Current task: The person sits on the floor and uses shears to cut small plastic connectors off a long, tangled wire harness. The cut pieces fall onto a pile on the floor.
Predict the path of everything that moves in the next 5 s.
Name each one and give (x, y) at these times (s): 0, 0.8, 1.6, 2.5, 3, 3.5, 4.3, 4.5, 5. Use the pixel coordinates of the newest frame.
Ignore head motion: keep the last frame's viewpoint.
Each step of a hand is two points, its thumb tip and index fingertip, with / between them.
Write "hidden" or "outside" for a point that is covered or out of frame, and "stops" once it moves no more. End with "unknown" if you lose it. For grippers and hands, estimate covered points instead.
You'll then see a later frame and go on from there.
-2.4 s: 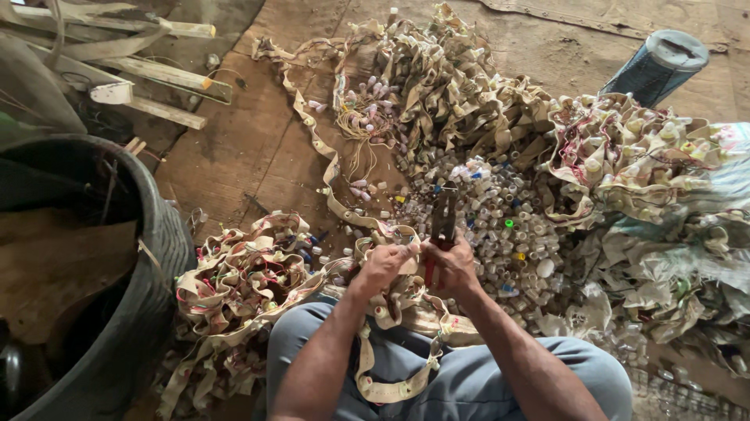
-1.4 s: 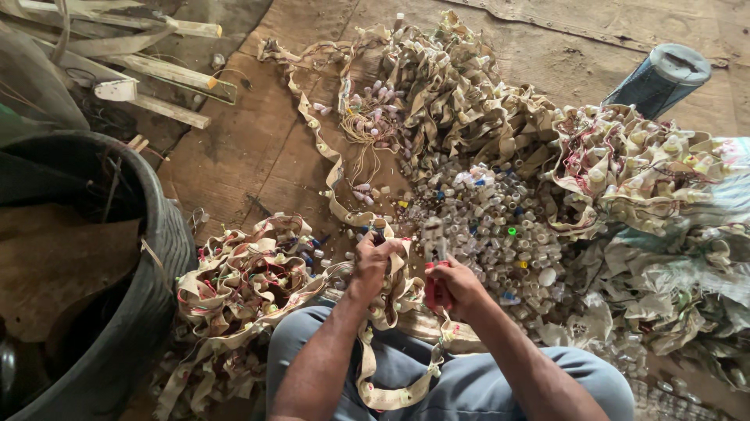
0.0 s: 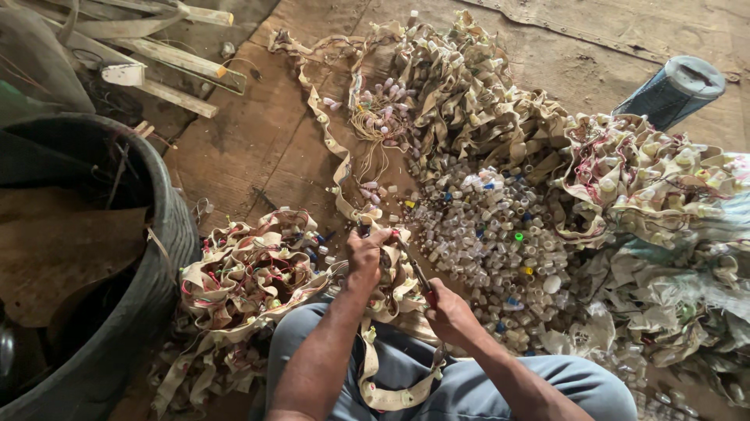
red-handled shears: (420, 276) (425, 267) (426, 269) (432, 265) (455, 240) (437, 239) (451, 247) (453, 259) (457, 237)
long beige wire harness strip: (384, 255) (387, 255) (383, 259) (391, 254) (411, 256) (407, 259) (403, 259) (398, 258) (392, 258)
left hand: (387, 230)/(378, 225) (390, 233)/(381, 228) (388, 242)/(391, 241) (383, 239)/(387, 226) (402, 265)/(411, 263) (415, 254)/(415, 260) (418, 251)/(407, 242) (406, 241)/(395, 232) (399, 235)/(388, 227)
right hand: (433, 311)/(431, 296) (435, 291)/(436, 287) (439, 290)/(442, 280) (429, 271)/(428, 277) (429, 262)/(440, 257) (428, 265)/(434, 241) (437, 255)/(444, 248) (443, 253)/(442, 250) (458, 248)/(452, 239)

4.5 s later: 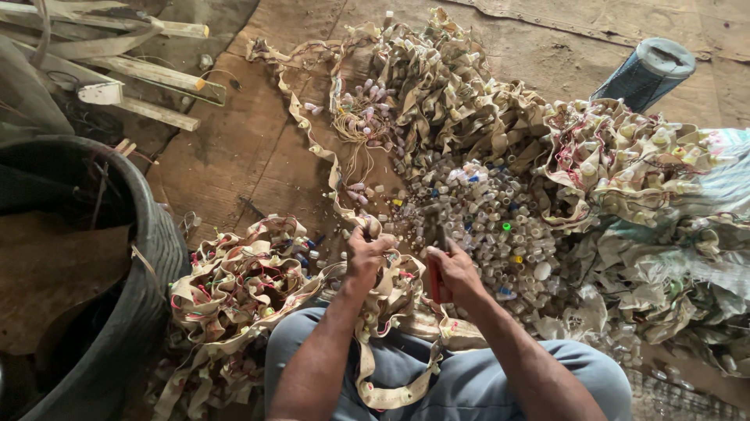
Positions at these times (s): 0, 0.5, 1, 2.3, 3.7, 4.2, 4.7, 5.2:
red-handled shears: (439, 253) (439, 230) (414, 253) (399, 254) (427, 240) (450, 222) (415, 233) (430, 258)
long beige wire harness strip: (384, 256) (379, 256) (372, 254) (366, 251) (384, 246) (414, 267) (397, 258) (383, 255)
left hand: (392, 238)/(380, 230) (384, 232)/(372, 225) (370, 224)/(358, 218) (359, 220)/(348, 213) (388, 250)/(396, 240) (409, 279)/(412, 267) (403, 242)/(405, 231) (377, 224)/(378, 228)
right hand: (429, 247)/(428, 245) (441, 241)/(435, 232) (427, 279)/(419, 251) (423, 292)/(409, 268) (426, 257)/(420, 247) (427, 248)/(439, 227) (418, 264)/(419, 225) (418, 269)/(424, 265)

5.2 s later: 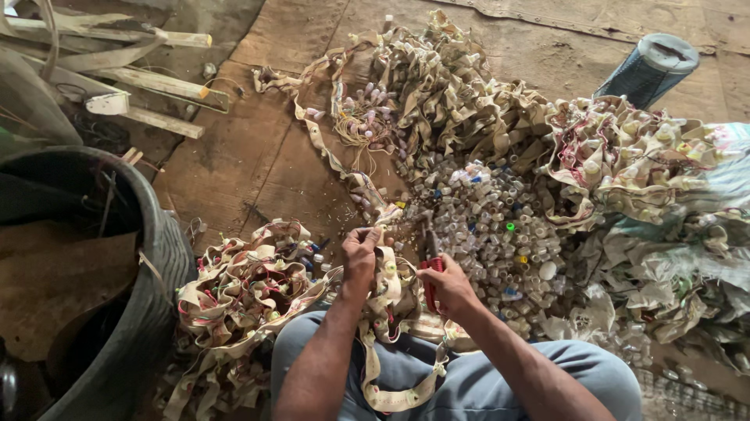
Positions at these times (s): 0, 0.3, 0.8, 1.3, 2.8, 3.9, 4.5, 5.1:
red-handled shears: (431, 260) (421, 263) (415, 270) (410, 263) (405, 262) (411, 266) (413, 254) (420, 264)
right hand: (419, 271)/(426, 267) (415, 276)/(424, 272) (423, 291)/(421, 276) (420, 287)/(419, 272) (409, 287)/(403, 275) (416, 284)/(412, 261) (419, 275)/(419, 250) (413, 275)/(417, 289)

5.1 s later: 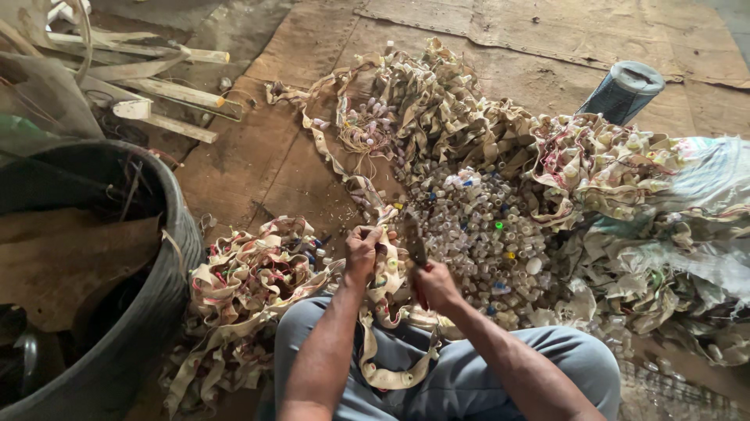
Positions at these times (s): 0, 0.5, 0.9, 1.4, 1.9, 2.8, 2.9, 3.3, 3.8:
red-handled shears: (417, 255) (441, 262) (450, 255) (415, 230) (422, 245) (423, 225) (435, 231) (420, 232) (424, 241)
long beige wire harness strip: (384, 251) (377, 260) (377, 261) (377, 251) (378, 245) (372, 254) (381, 255) (409, 253) (406, 255)
left hand: (379, 229)/(381, 233) (372, 236)/(374, 225) (370, 237)/(375, 227) (393, 220)/(393, 221) (378, 222)/(376, 220) (371, 245)/(361, 233) (382, 249)/(372, 234) (423, 274)/(429, 264) (404, 245)/(407, 243)
right hand: (411, 264)/(414, 278) (435, 269)/(437, 272) (440, 257)/(441, 260) (397, 238)/(407, 238) (414, 237)/(416, 238) (409, 244)/(416, 243) (413, 237)/(415, 238) (405, 252)/(408, 255) (412, 250)/(409, 253)

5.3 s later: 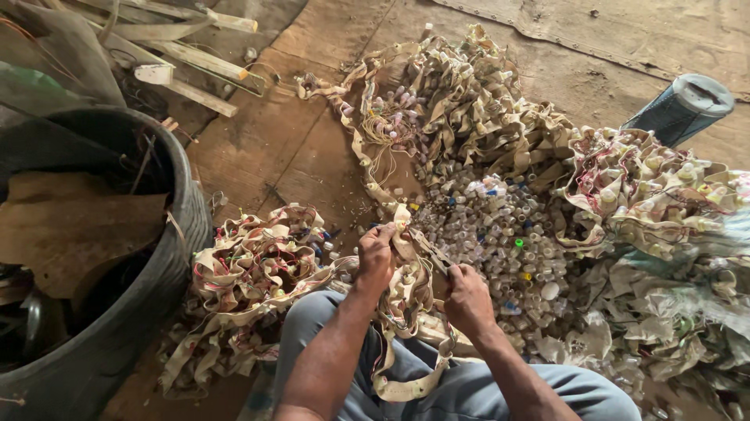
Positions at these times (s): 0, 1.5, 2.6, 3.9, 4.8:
red-handled shears: (437, 258) (430, 274) (425, 270) (429, 264) (464, 254)
left hand: (392, 223)/(398, 225) (403, 229)/(408, 223) (409, 231)/(406, 225) (409, 233)/(400, 211) (401, 239)/(407, 231)
right hand: (450, 287)/(448, 275) (428, 280)/(428, 296) (433, 294)/(434, 293) (429, 280)/(431, 283) (461, 261)/(449, 258)

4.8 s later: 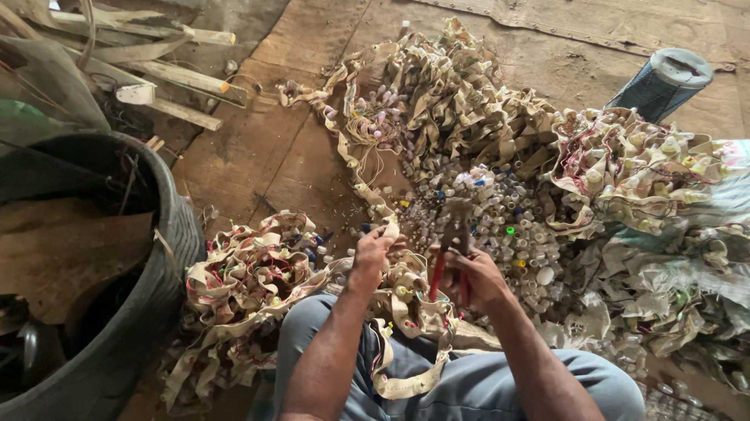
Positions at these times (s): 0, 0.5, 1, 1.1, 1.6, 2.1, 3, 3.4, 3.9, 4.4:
red-handled shears: (452, 248) (438, 255) (448, 242) (456, 237) (444, 232) (451, 236) (425, 279) (426, 284) (421, 271) (428, 276)
long beige wire harness strip: (390, 248) (385, 246) (399, 249) (409, 249) (414, 253) (409, 254) (386, 249) (391, 248) (388, 245) (384, 248)
left hand: (391, 239)/(396, 230) (389, 234)/(384, 237) (404, 241)/(394, 240) (415, 254)/(407, 249) (419, 247)/(422, 253) (417, 249)/(406, 249) (392, 236)/(388, 232) (394, 242)/(393, 230) (392, 236)/(392, 229) (384, 234)/(386, 230)
right hand: (449, 256)/(438, 254) (433, 276)/(430, 278) (428, 258)/(434, 268) (433, 246)/(438, 251) (430, 254)/(435, 252) (431, 250)/(437, 251) (424, 298)/(420, 291) (428, 308)/(425, 302) (414, 287)/(415, 294) (418, 280)/(421, 291)

